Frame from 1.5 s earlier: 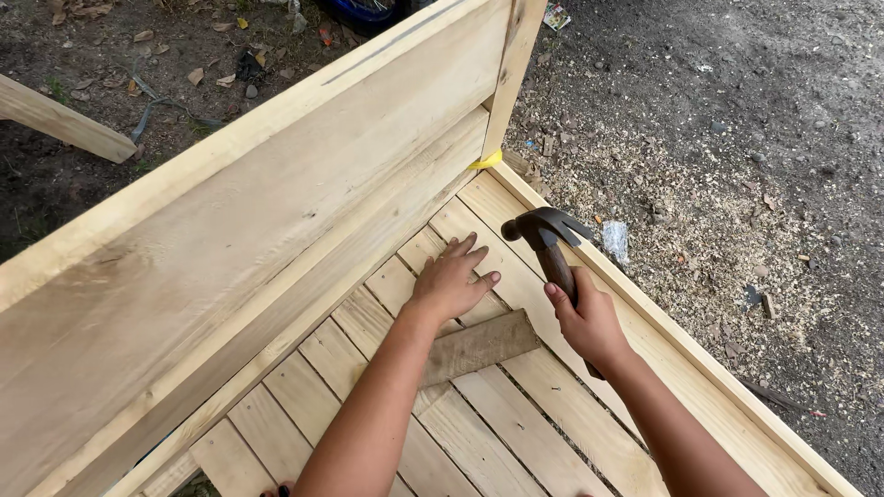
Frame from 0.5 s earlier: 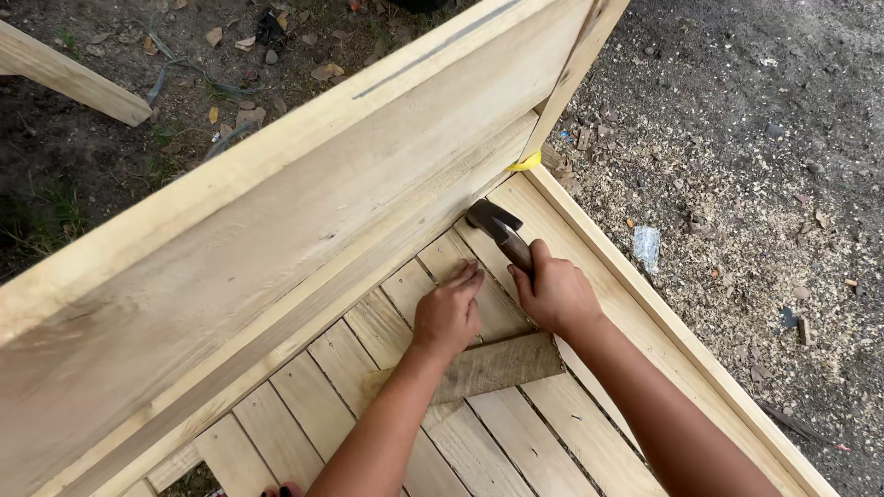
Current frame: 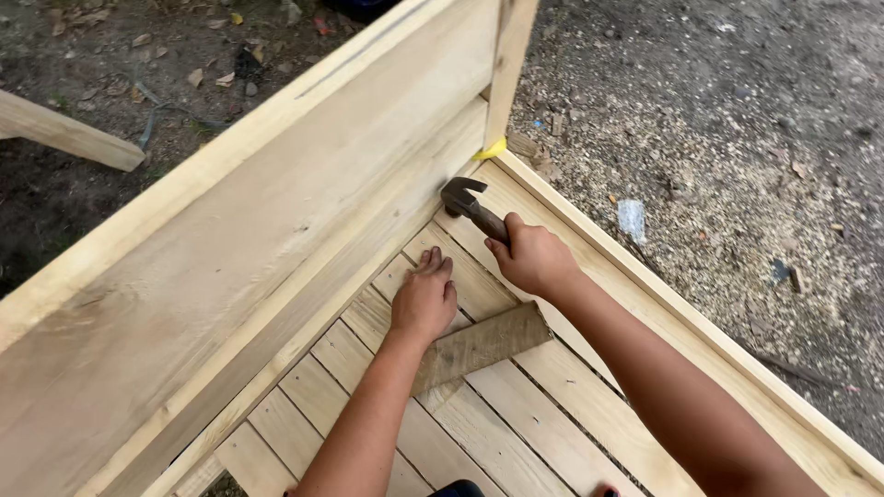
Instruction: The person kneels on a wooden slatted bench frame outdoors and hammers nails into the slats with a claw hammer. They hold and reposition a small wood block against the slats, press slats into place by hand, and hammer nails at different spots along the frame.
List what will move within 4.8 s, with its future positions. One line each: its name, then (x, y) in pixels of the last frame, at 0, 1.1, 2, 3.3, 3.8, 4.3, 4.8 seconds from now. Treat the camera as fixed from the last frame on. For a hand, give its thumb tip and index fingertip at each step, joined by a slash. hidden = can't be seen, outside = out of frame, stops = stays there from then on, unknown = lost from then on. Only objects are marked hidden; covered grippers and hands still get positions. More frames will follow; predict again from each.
claw hammer with dark wooden handle: (485, 220) (660, 373) (662, 349) (848, 353) outside (846, 450) (648, 394)
wedge-shaped wood block: (471, 348) (471, 348) (478, 274) (717, 301) (722, 315) (714, 309) (706, 306)
left hand: (450, 288)/(449, 261) (547, 315)/(573, 289) (534, 293)/(512, 233) (662, 291)/(693, 282) (656, 307)/(687, 300) (654, 304)/(684, 295) (650, 300)/(671, 291)
right hand: (491, 249)/(514, 245) (661, 406)/(677, 399) (663, 379)/(671, 386) (856, 395)/(823, 374) outside (813, 492)/(800, 456) (646, 422)/(650, 418)

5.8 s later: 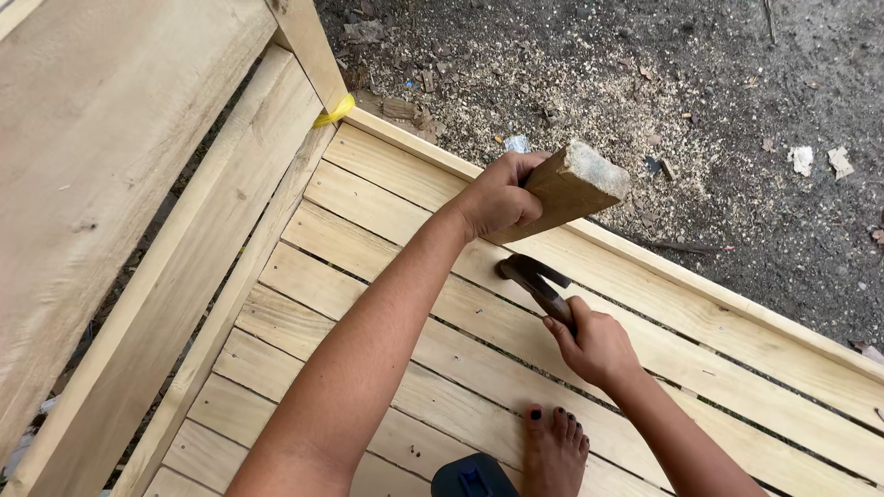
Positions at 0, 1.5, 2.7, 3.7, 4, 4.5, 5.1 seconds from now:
claw hammer with dark wooden handle: (544, 294) (619, 276) (552, 281) stops
wedge-shaped wood block: (559, 195) (382, 241) (368, 255) (368, 255) (368, 255) (372, 307) (377, 408)
left hand: (530, 216)/(561, 198) (400, 203)/(395, 195) (545, 231)/(529, 235) (547, 220)/(538, 224) (523, 181)/(519, 145) (399, 275)/(335, 288) (408, 358)/(371, 371)
right hand: (555, 328)/(573, 327) (608, 290)/(628, 270) (626, 271)/(621, 279) (629, 249)/(617, 258) (620, 246)/(620, 263) (597, 235)/(606, 250) (584, 218)/(591, 232)

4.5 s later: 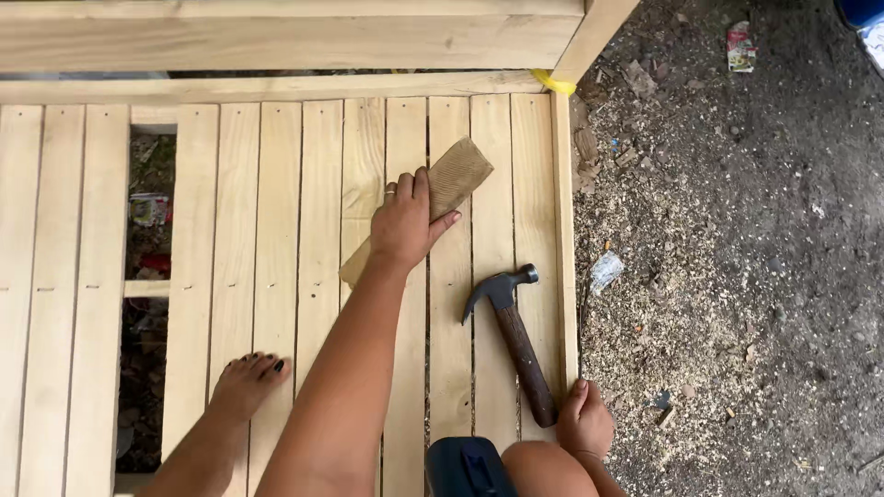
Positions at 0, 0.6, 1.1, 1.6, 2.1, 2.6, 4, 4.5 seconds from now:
claw hammer with dark wooden handle: (512, 331) (512, 331) (512, 331) (512, 331) (519, 328) (550, 358) outside outside
wedge-shaped wood block: (421, 207) (343, 253) (389, 296) (361, 300) (370, 357) (405, 380) (510, 377) (475, 396)
left hand: (457, 217)/(420, 170) (398, 255)/(372, 231) (426, 292)/(412, 260) (398, 289)/(387, 265) (411, 329)/(375, 298) (452, 339)/(419, 302) (528, 334)/(511, 305) (508, 378)/(484, 332)
right hand: (582, 377)/(572, 393) (591, 357)/(582, 371) (536, 376)/(559, 335) (542, 391)/(576, 329) (518, 341)/(548, 323) (566, 371)/(590, 355) (619, 496)/(593, 462) outside/(649, 467)

